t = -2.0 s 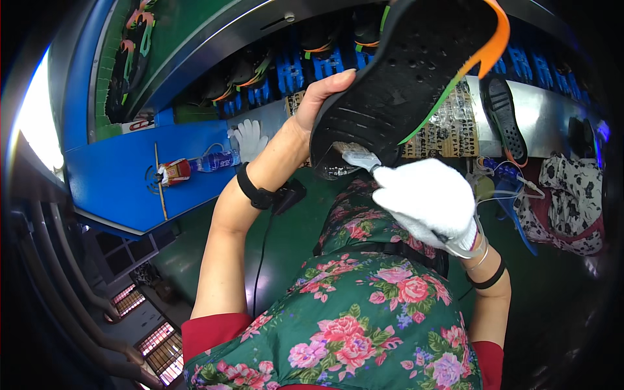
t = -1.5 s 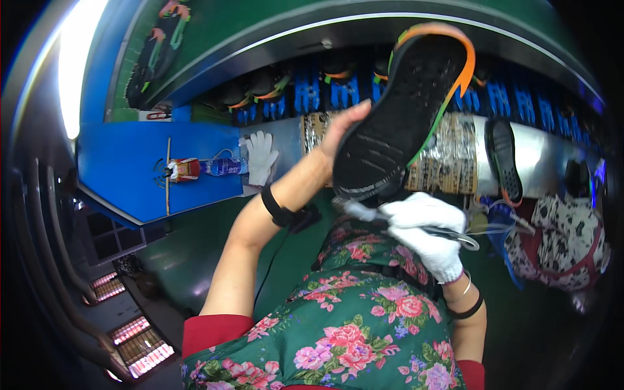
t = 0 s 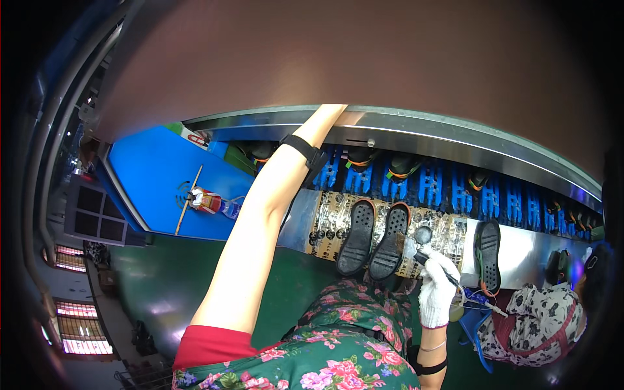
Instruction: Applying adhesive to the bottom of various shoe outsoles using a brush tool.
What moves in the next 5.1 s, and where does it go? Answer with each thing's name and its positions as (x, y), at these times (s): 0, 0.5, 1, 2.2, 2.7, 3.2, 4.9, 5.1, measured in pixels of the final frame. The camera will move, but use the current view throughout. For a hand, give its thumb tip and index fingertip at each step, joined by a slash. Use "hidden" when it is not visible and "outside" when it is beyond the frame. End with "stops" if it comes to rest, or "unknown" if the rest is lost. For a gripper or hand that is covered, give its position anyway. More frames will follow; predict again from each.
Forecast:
glue brush with feed tube: (425, 259) (434, 265) (427, 245) (399, 235) (424, 236) (399, 252) (390, 275) (396, 273)
black outsole with orange and green trim: hidden (364, 132) (383, 203) (402, 225) (391, 233) (386, 218) (384, 195) (383, 194)
left hand: (336, 84)/(328, 81) (343, 161)/(326, 139) (375, 225)/(398, 209) (367, 232)/(408, 243) (359, 219)/(409, 231) (360, 224)/(404, 232) (338, 189)/(406, 214) (344, 189)/(407, 213)
right hand: (431, 264)/(432, 254) (444, 269)/(444, 258) (432, 261)/(435, 247) (396, 259)/(402, 247) (412, 274)/(421, 251) (394, 280)/(394, 263) (390, 295)/(394, 287) (393, 295)/(398, 287)

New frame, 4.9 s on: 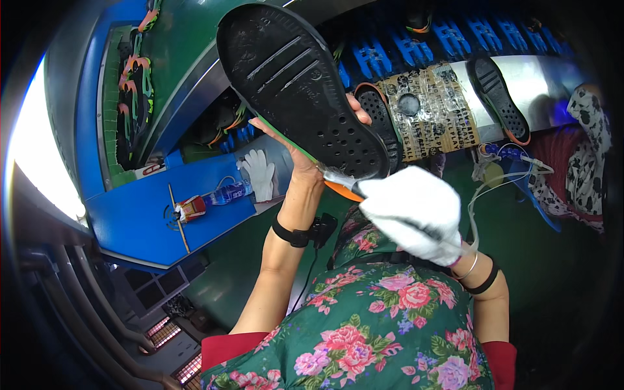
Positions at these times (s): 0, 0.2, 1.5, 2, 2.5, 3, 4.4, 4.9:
glue brush with feed tube: (361, 188) (368, 181) (372, 188) (384, 180) (366, 191) (359, 212) (387, 160) (389, 104)
black outsole with orange and green trim: (300, 97) (295, 98) (300, 81) (303, 81) (322, 89) (373, 112) (357, 134) (378, 131)
left hand: (247, 129)/(346, 100) (248, 125)/(343, 98) (259, 114)/(347, 85) (262, 111)/(349, 91) (257, 103)/(356, 92) (300, 85)/(375, 87) (331, 136)/(368, 125) (329, 130)/(390, 114)
right hand: (377, 211)/(370, 203) (382, 209)/(377, 201) (380, 222)/(368, 211) (393, 202)/(390, 191) (380, 218)/(369, 209) (378, 230)/(361, 219) (395, 186)/(389, 170) (406, 153)/(390, 130)

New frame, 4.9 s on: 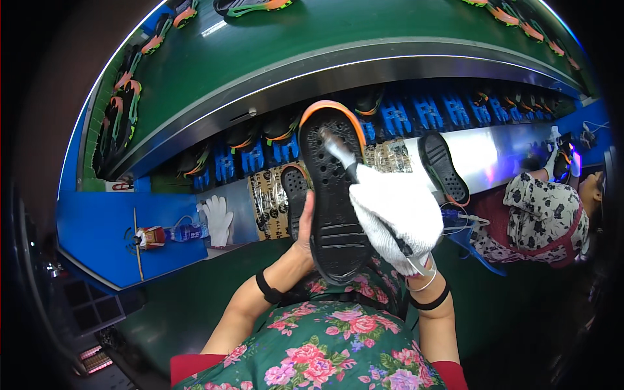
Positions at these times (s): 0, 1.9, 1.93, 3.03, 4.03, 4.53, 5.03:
glue brush with feed tube: (355, 172) (347, 197) (342, 203) (334, 241) (327, 247) (352, 192) (355, 212)
black outsole with orange and green trim: (336, 193) (336, 143) (336, 143) (322, 146) (359, 159) (332, 177) (240, 164)
left hand: (297, 188)/(347, 180) (300, 143)/(365, 130) (300, 141)/(365, 128) (283, 138)/(358, 133) (317, 145)/(348, 148) (299, 167)/(340, 171) (185, 199)/(261, 160)
right hand: (361, 206)/(354, 188) (353, 225)/(351, 217) (351, 228)/(350, 221) (347, 247)/(347, 241) (346, 269)/(328, 261) (363, 207)/(360, 197) (361, 225)/(360, 213)

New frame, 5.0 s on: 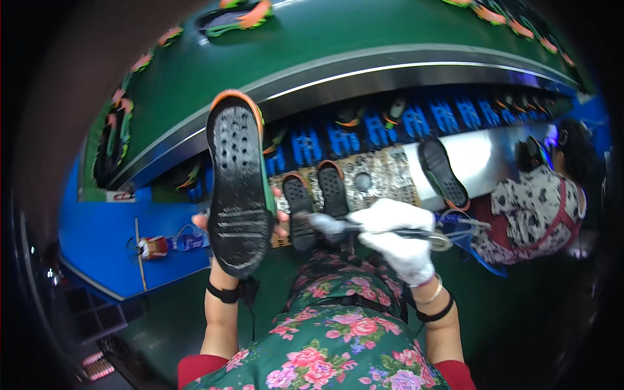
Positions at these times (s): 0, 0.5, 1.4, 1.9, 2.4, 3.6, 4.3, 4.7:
glue brush with feed tube: (353, 226) (344, 219) (387, 209) (342, 208) (345, 165) (308, 223) (307, 241) (315, 241)
black outsole with orange and green trim: (239, 183) (205, 153) (155, 105) stops
black outsole with orange and green trim: hidden hidden (235, 122) (312, 193) (340, 208) (308, 190) (292, 187) (286, 180)
left hand: (186, 215)/(259, 174) (156, 113)/(187, 98) (220, 164)/(203, 143) (314, 220)/(324, 187) (291, 201)/(349, 184) (263, 195)/(321, 180) (247, 186)/(321, 183) (237, 182)/(314, 176)
right hand: (359, 238)/(357, 227) (348, 224)/(345, 213) (395, 212)/(392, 200) (355, 224)/(361, 209) (352, 222)/(351, 212) (324, 246)/(313, 234) (325, 257)/(315, 249) (329, 259)/(319, 250)

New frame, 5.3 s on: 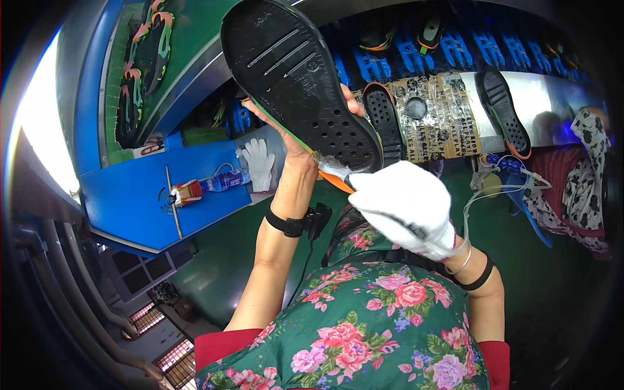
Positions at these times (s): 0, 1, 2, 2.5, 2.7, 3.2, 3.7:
glue brush with feed tube: (351, 180) (365, 182) (390, 178) (387, 170) (364, 208) (372, 186) (387, 187)
black outsole with orange and green trim: (300, 93) (298, 76) (311, 78) (325, 83) (350, 95) (386, 106) (368, 116)
left hand: (238, 112)/(337, 86) (224, 106)/(333, 71) (233, 97)/(352, 74) (242, 90)/(352, 63) (258, 78)/(370, 58) (324, 65)/(400, 95) (334, 83)/(389, 108)
right hand: (368, 206)/(358, 196) (376, 208)/(368, 198) (398, 195)/(400, 184) (394, 196)/(392, 189) (386, 217)/(378, 206) (386, 218)/(372, 209) (401, 197)/(397, 185)

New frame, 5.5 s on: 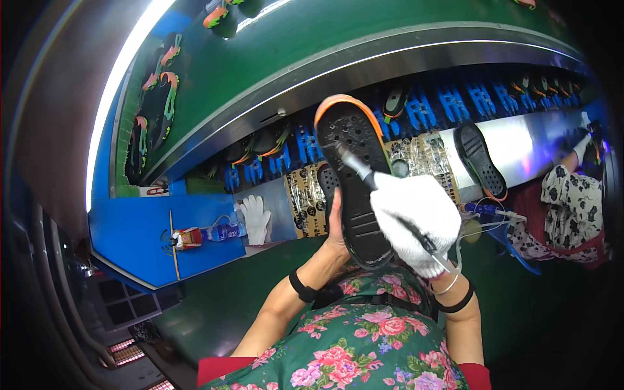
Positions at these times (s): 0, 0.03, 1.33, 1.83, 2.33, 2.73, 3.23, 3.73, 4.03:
glue brush with feed tube: (371, 178) (375, 172) (353, 237) (362, 227) (348, 266) (347, 264) (350, 241) (398, 148) (370, 243)
black outsole with orange and green trim: (356, 180) (352, 180) (324, 157) (325, 154) (347, 170) (388, 170) (379, 161) (363, 188) (315, 181)
left hand: (327, 189)/(376, 183) (325, 188)/(374, 179) (294, 160)/(361, 134) (289, 166)/(359, 146) (294, 167)/(370, 159) (328, 171)/(362, 172) (327, 164)/(364, 167) (327, 179)/(378, 186) (267, 206)/(334, 177)
right hand: (379, 226)/(369, 203) (382, 221)/(372, 197) (368, 250)/(366, 241) (367, 255)/(362, 250) (365, 277)/(358, 271) (364, 287)/(349, 282) (363, 266)/(360, 258) (405, 183)/(391, 171) (384, 254)/(385, 251)

